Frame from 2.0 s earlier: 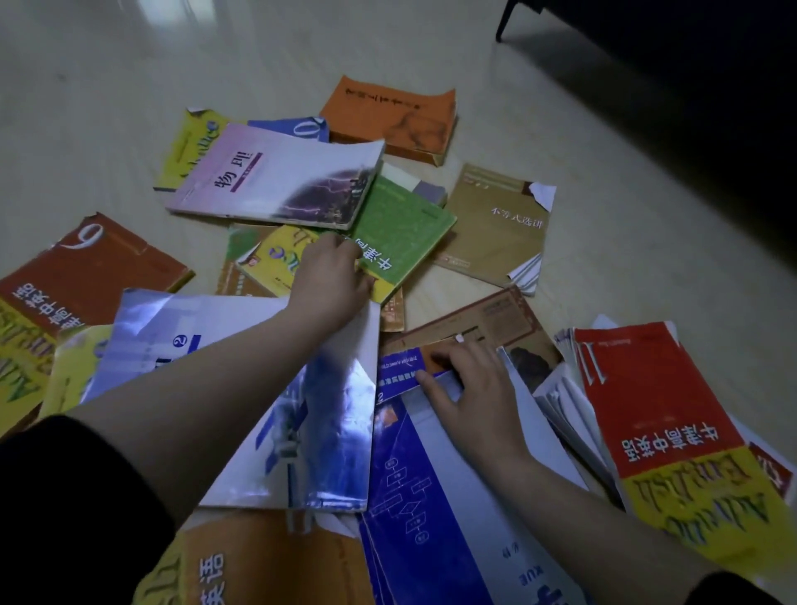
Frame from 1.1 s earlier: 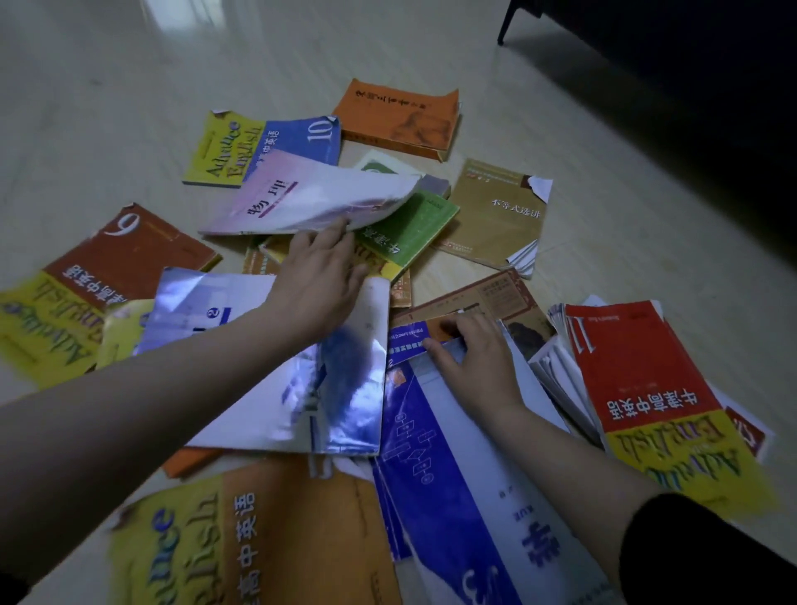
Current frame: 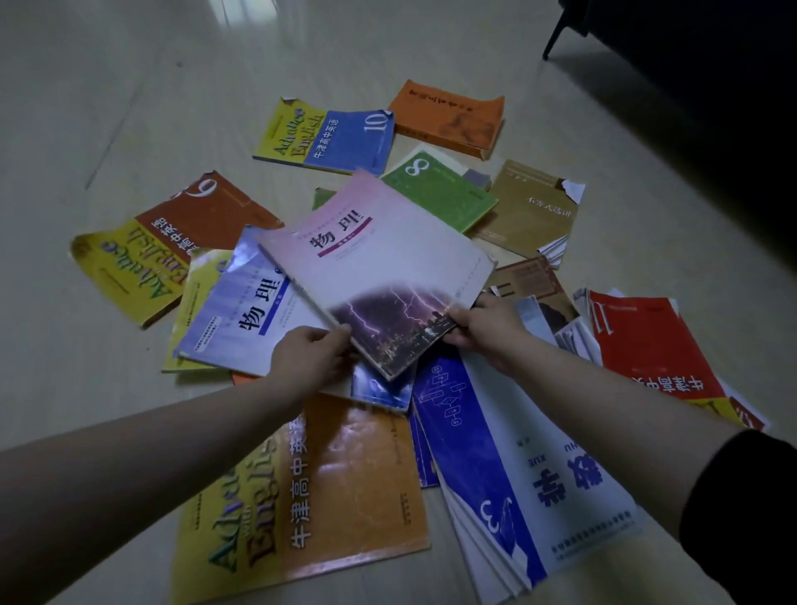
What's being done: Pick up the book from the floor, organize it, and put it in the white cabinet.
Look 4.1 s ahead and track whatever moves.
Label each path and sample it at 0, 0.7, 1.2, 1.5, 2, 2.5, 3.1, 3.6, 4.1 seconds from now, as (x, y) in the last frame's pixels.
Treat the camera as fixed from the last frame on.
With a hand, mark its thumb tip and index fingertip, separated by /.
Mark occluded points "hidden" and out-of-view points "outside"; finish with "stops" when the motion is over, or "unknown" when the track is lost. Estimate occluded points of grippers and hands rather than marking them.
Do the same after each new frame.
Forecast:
pink physics textbook: (376, 272) (311, 314) (378, 378) (423, 439) (464, 446) (468, 454) (470, 462) stops
blue and grey math textbook: (517, 449) (517, 449) (534, 450) (551, 451) (592, 431) (671, 401) (717, 420) outside (547, 453)
left hand: (346, 326)/(350, 345) (318, 369)/(314, 369) (344, 420)/(348, 415) (354, 445)/(356, 427) (386, 447)/(386, 419) (394, 432)/(385, 409) (621, 323)/(668, 216) (768, 280)/(737, 274) (474, 383)/(455, 406)
right hand: (452, 311)/(448, 304) (424, 318)/(445, 308) (523, 398)/(561, 367) (552, 425)/(575, 407) (604, 365)/(599, 363) (703, 320)/(688, 317) (751, 334)/(736, 326) outside (590, 386)/(614, 292)

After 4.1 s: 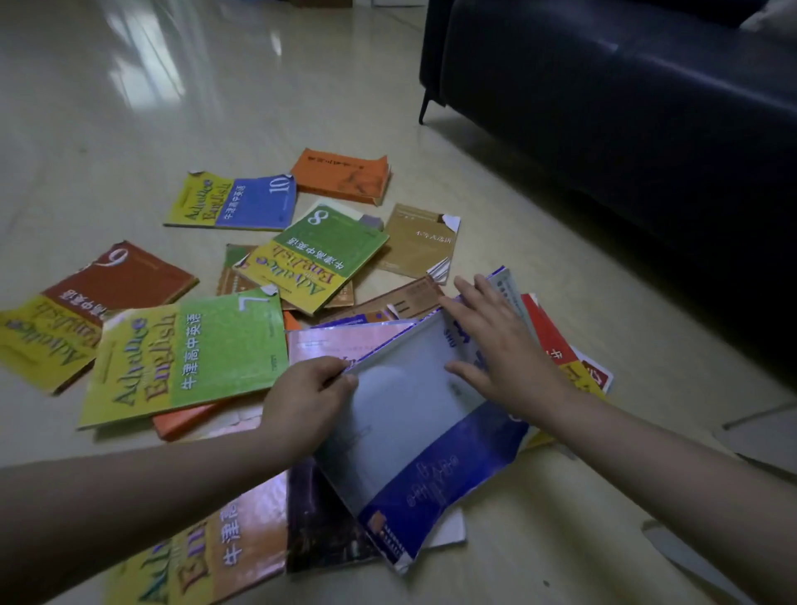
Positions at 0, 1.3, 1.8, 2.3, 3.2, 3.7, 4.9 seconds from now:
pink physics textbook: (334, 474) (334, 474) (341, 327) (432, 324) (743, 388) (780, 442) hidden
pale blue physics textbook: hidden hidden hidden hidden (694, 339) (711, 396) hidden
blue and grey math textbook: (421, 418) (373, 455) (369, 450) (422, 459) (649, 482) (671, 506) (648, 514)
left hand: (355, 373)/(345, 396) (304, 435)/(314, 403) (319, 400)/(306, 394) (376, 415)/(371, 394) (548, 443)/(564, 411) (579, 452)/(594, 423) (569, 470)/(562, 447)
right hand: (441, 359)/(441, 287) (398, 430)/(421, 375) (410, 426)/(424, 387) (473, 446)/(483, 435) (710, 504)/(710, 486) (725, 529)/(731, 522) (705, 556)/(698, 540)

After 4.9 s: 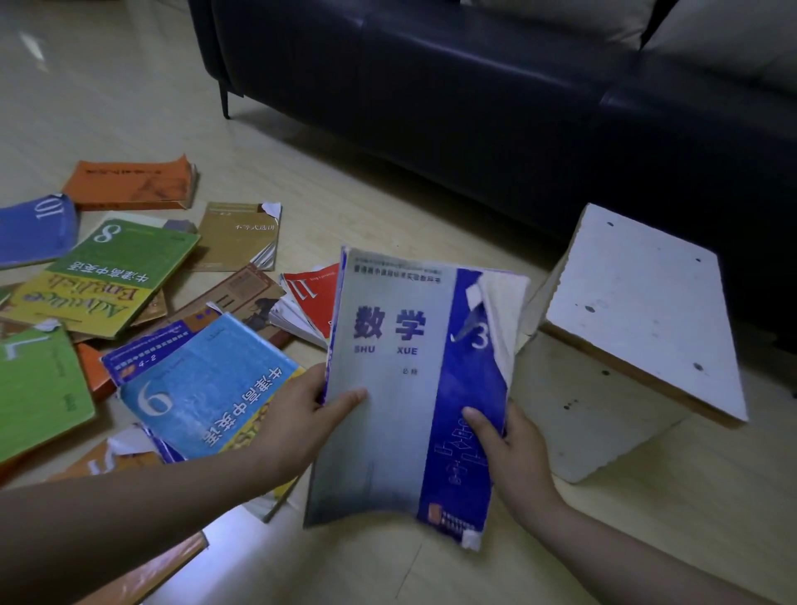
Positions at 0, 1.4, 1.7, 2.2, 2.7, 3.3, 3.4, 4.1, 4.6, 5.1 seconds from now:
blue and grey math textbook: (417, 393) outside outside outside outside outside outside outside outside outside
left hand: (362, 386)/(358, 370) outside outside outside outside outside outside outside outside outside
right hand: (466, 408)/(470, 400) outside outside outside outside outside outside outside outside outside

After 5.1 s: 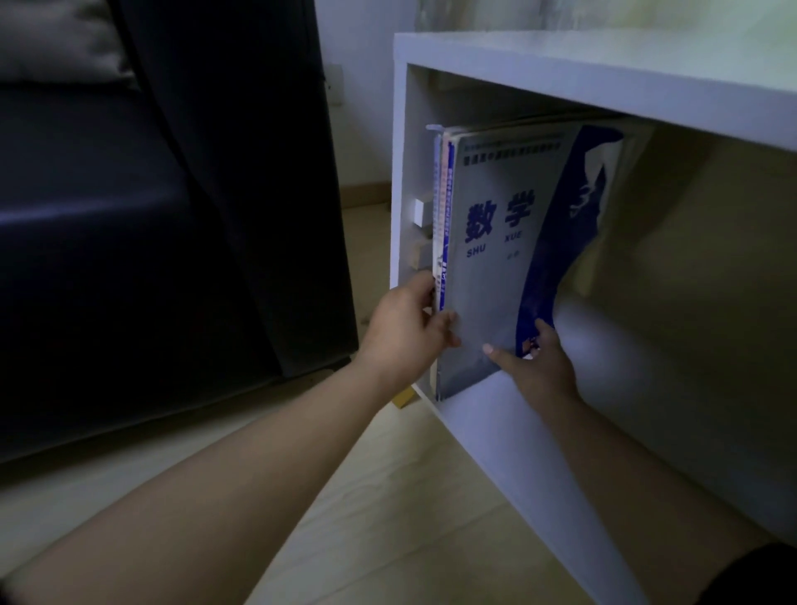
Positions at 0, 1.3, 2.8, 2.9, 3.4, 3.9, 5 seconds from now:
blue and grey math textbook: (521, 256) (519, 235) (467, 342) (467, 342) hidden hidden hidden
left hand: (447, 307)/(454, 279) (451, 297)/(453, 286) outside/(139, 546) outside unknown
right hand: (485, 348)/(533, 316) (488, 335)/(531, 297) (235, 576)/(263, 444) outside/(46, 505) unknown

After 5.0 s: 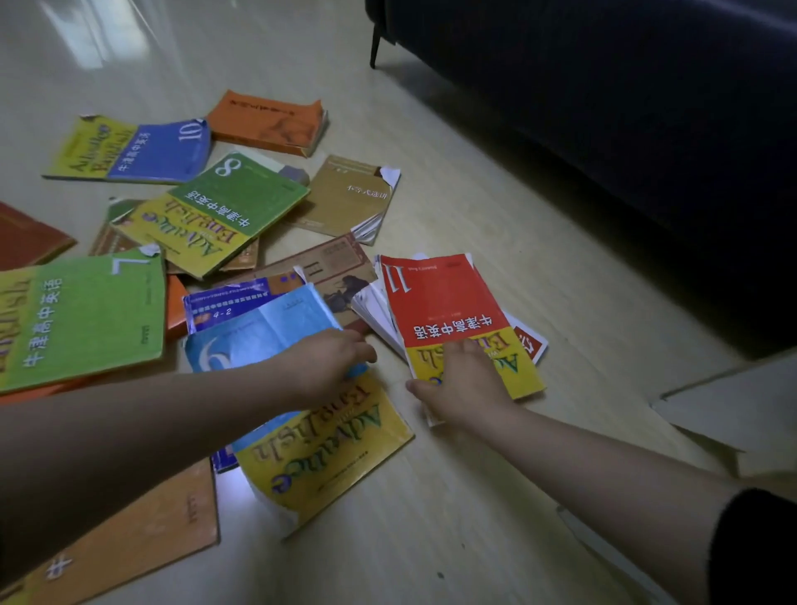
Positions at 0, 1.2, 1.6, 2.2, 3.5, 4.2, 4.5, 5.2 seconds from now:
light blue and yellow English book 9: (299, 409) (390, 537) (268, 593) stops
red and yellow English book 11: (455, 331) (435, 333) (420, 360) (401, 427) (382, 559) (369, 566) stops
green and yellow English book 7: (62, 321) (62, 321) (62, 321) (62, 321) (62, 321) (62, 321) (62, 321) outside
left hand: (355, 372)/(376, 354) (355, 460)/(348, 464) (317, 313)/(328, 354) (336, 425)/(335, 422) (325, 520)/(296, 524) (266, 415)/(254, 402) (249, 384)/(237, 367) (161, 359)/(142, 340)
right hand: (406, 378)/(443, 346) (481, 368)/(471, 373) (464, 412)/(444, 399) (498, 440)/(459, 437) (428, 485)/(421, 428) (360, 390)/(372, 365) (351, 365)/(358, 347) (283, 419)/(291, 384)

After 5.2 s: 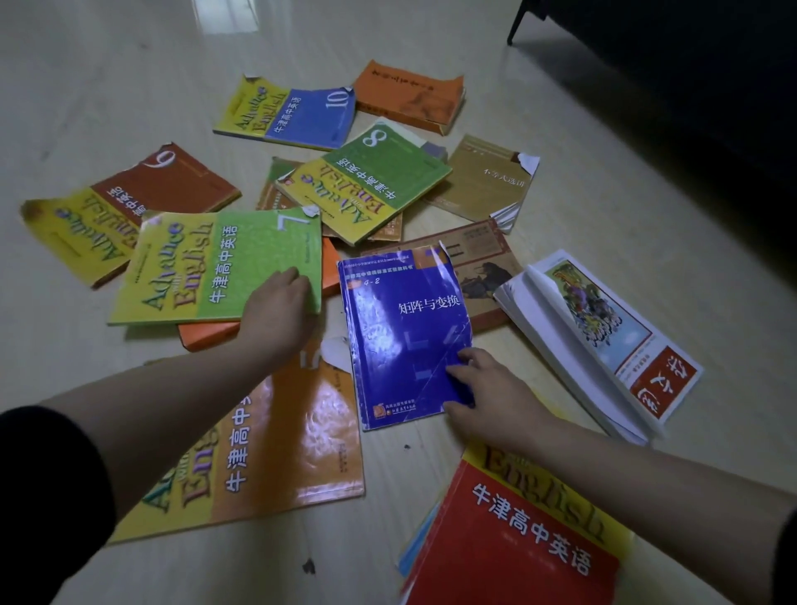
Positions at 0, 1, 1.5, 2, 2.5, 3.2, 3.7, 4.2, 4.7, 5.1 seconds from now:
red and yellow English book 11: (523, 530) (523, 530) (523, 530) (523, 530) (523, 530) (523, 530) outside outside (529, 603) hidden
green and yellow English book 7: (222, 264) (475, 387) (451, 397) (501, 439) (544, 563) (564, 569) (568, 559) (579, 562) (621, 480) (683, 450)
left hand: (318, 315)/(304, 294) (529, 492)/(520, 480) (419, 424)/(395, 467) (437, 465)/(435, 440) (446, 539)/(451, 509) (490, 494)/(475, 474) (511, 481)/(505, 426) (525, 495)/(513, 478) (536, 451)/(523, 432) (526, 431)/(555, 394)
right hand: (435, 394)/(436, 361) (567, 395)/(566, 376) (524, 408)/(524, 371) (568, 468)/(594, 483) (591, 551)/(608, 523) (614, 583)/outside (600, 594)/(585, 577) (600, 568)/(596, 570) (628, 484)/(619, 464) (707, 451)/(719, 432)

